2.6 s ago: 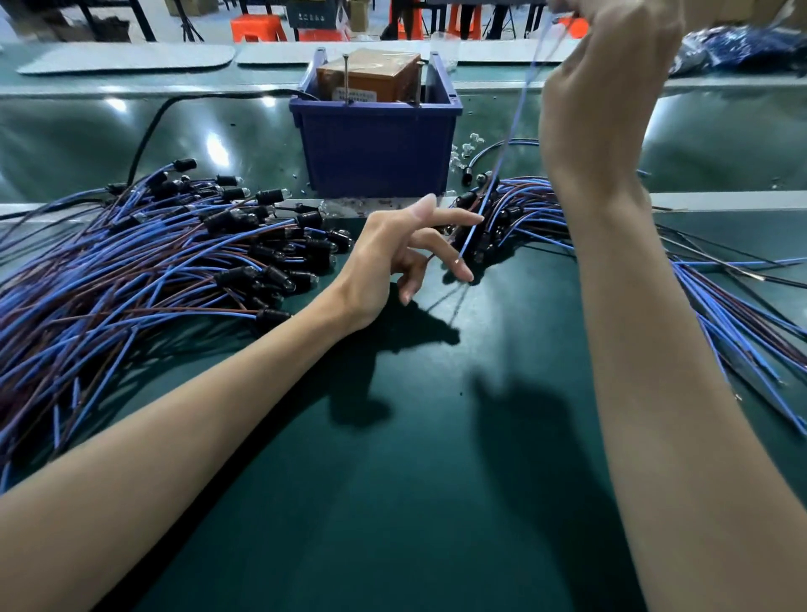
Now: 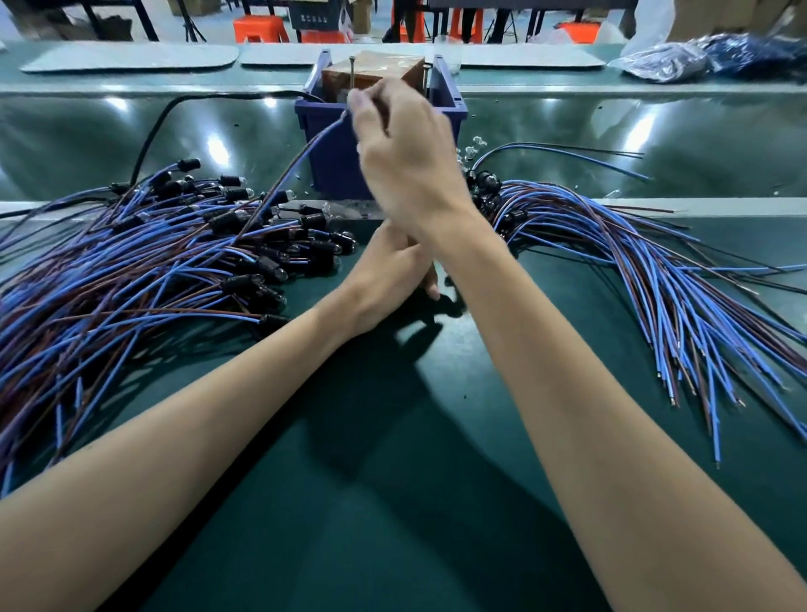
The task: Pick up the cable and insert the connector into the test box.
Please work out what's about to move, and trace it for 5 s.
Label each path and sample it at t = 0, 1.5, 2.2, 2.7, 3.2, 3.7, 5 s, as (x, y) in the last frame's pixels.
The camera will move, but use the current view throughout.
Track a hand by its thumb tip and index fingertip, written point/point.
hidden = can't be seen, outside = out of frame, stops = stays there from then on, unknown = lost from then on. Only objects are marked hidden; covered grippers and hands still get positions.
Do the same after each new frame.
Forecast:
blue and brown cable with black lamp connector: (306, 150) (382, 206) (403, 165) (464, 209) (436, 212) (437, 193) (446, 240)
left hand: (428, 245)/(442, 258) (420, 188)/(418, 191) (395, 179)/(415, 186) (428, 229)/(471, 210) (370, 178)/(404, 181) (366, 182)/(366, 157) (388, 215)/(407, 201)
right hand: (352, 91)/(347, 120) (426, 192)/(424, 205) (426, 156)/(435, 174) (501, 147)/(486, 140) (496, 112)/(480, 124) (519, 94)/(510, 99) (428, 150)/(418, 168)

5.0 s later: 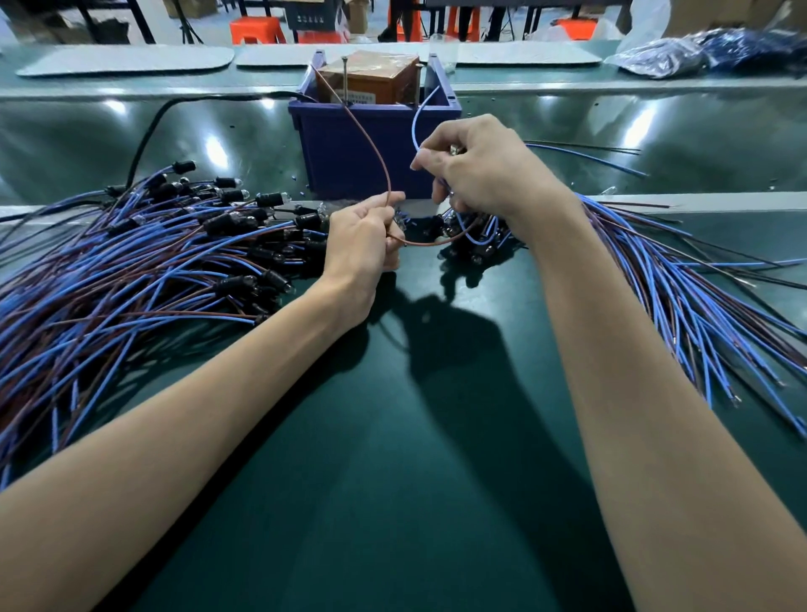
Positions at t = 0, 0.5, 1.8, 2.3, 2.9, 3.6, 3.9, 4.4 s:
blue and brown cable with black lamp connector: (441, 240) (442, 252) (442, 234) (442, 233) (438, 232) (444, 227) (457, 218) (457, 230)
left hand: (383, 215)/(402, 201) (397, 225)/(428, 215) (411, 226)/(409, 246) (415, 230)/(408, 244) (424, 231)/(451, 236) (395, 202)/(427, 201) (347, 185)/(361, 166) (359, 196)/(380, 181)
right hand: (421, 150)/(411, 168) (407, 181)/(400, 195) (381, 197)/(371, 206) (371, 201)/(365, 210) (371, 204)/(361, 213) (398, 100)/(404, 129) (513, 86)/(481, 101) (499, 161)/(467, 134)

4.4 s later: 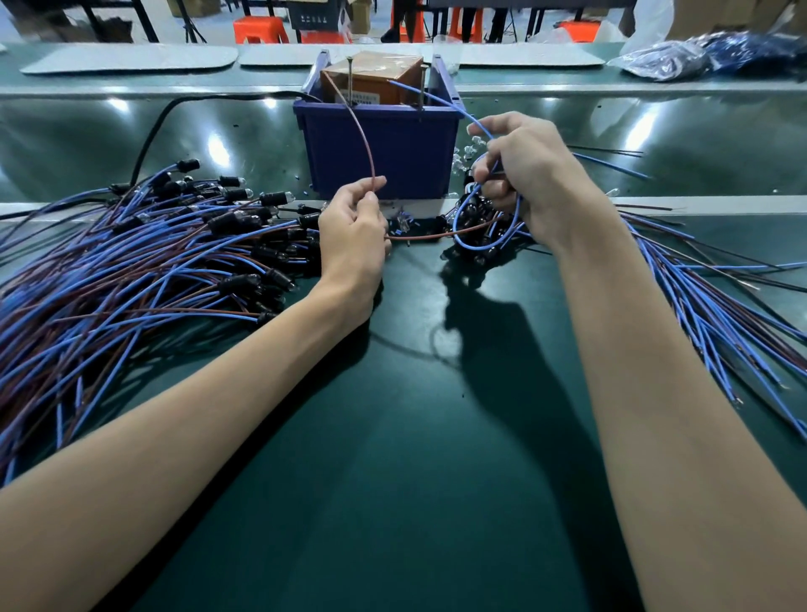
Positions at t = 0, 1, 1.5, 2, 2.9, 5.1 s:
blue and brown cable with black lamp connector: (460, 230) (479, 255) (479, 256) (518, 275) (567, 293) hidden
left hand: (363, 195)/(384, 181) (410, 223)/(438, 217) (411, 221)/(438, 218) (377, 155)/(394, 169) (509, 339)/(531, 245) unknown
right hand: (503, 161)/(471, 134) (474, 166)/(432, 160) (465, 169)/(424, 158) (485, 167)/(450, 178) (537, 143)/(535, 139) (360, 203)/(369, 214)

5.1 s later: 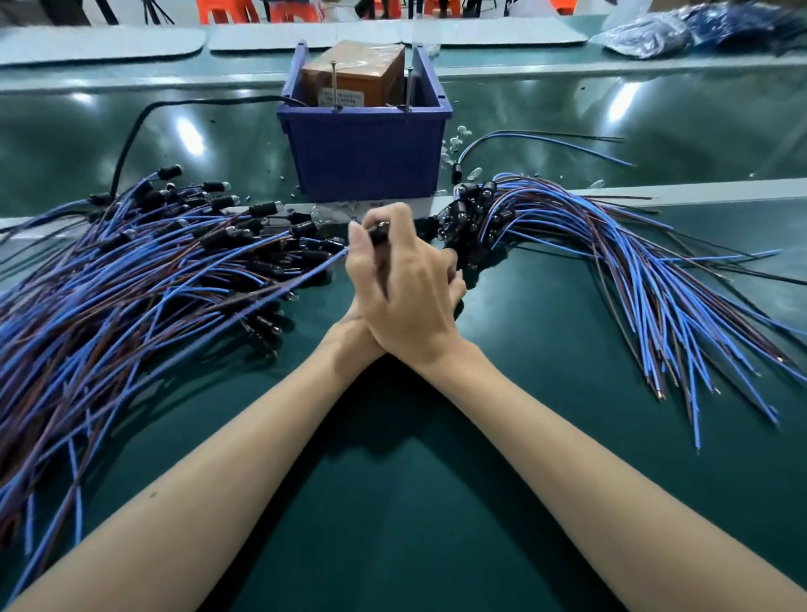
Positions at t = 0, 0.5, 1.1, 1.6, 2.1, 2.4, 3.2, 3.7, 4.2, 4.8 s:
blue and brown cable with black lamp connector: (271, 297) (354, 249) (381, 248) (393, 276) (391, 283) (393, 278) (390, 273) (391, 239) (395, 257) (395, 262)
right hand: (355, 223)/(363, 229) (485, 186)/(481, 185) (462, 207)/(458, 200) (449, 212)/(441, 210) (441, 210)/(430, 208) (392, 161)/(390, 172) (373, 172)/(373, 166) (454, 142)/(453, 121) (424, 159)/(405, 155) (406, 156)/(387, 150)

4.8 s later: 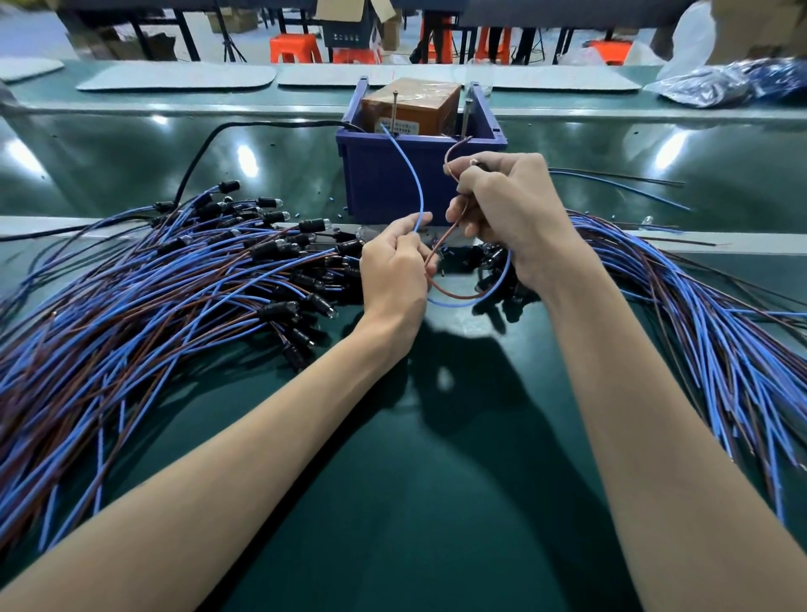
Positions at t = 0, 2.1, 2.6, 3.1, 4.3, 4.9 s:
blue and brown cable with black lamp connector: hidden hidden (273, 231) (429, 217) (476, 271) (475, 278)
left hand: (406, 247)/(430, 222) (486, 273)/(498, 309) (463, 285)/(467, 278) (436, 215)/(462, 207) (459, 235)/(480, 220) (402, 213)/(416, 197)
right hand: (460, 183)/(441, 175) (428, 181)/(423, 176) (348, 210)/(349, 212) (520, 86)/(511, 106) (438, 221)/(441, 223) (507, 175)/(490, 181)

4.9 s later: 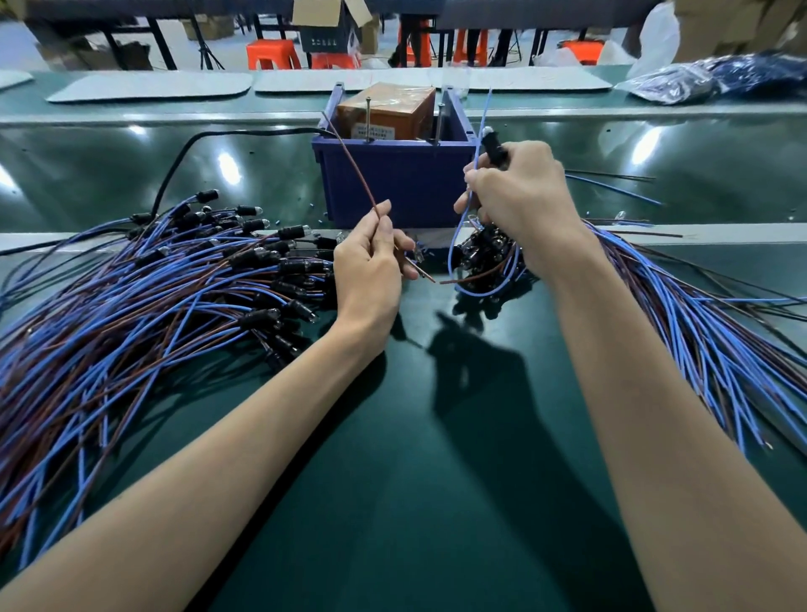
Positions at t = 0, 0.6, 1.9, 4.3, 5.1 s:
blue and brown cable with black lamp connector: (454, 278) (466, 285) (488, 309) hidden hidden
blue and brown cable with black lamp connector: hidden hidden hidden (368, 215) (429, 239)
left hand: (380, 216)/(393, 200) (388, 230)/(416, 222) (410, 237)/(429, 227) (443, 259)/(455, 279) (418, 208)/(418, 226)
right hand: (480, 176)/(464, 183) (462, 185)/(447, 198) (496, 139)/(517, 168) (448, 101)/(444, 119) (432, 175)/(435, 203)

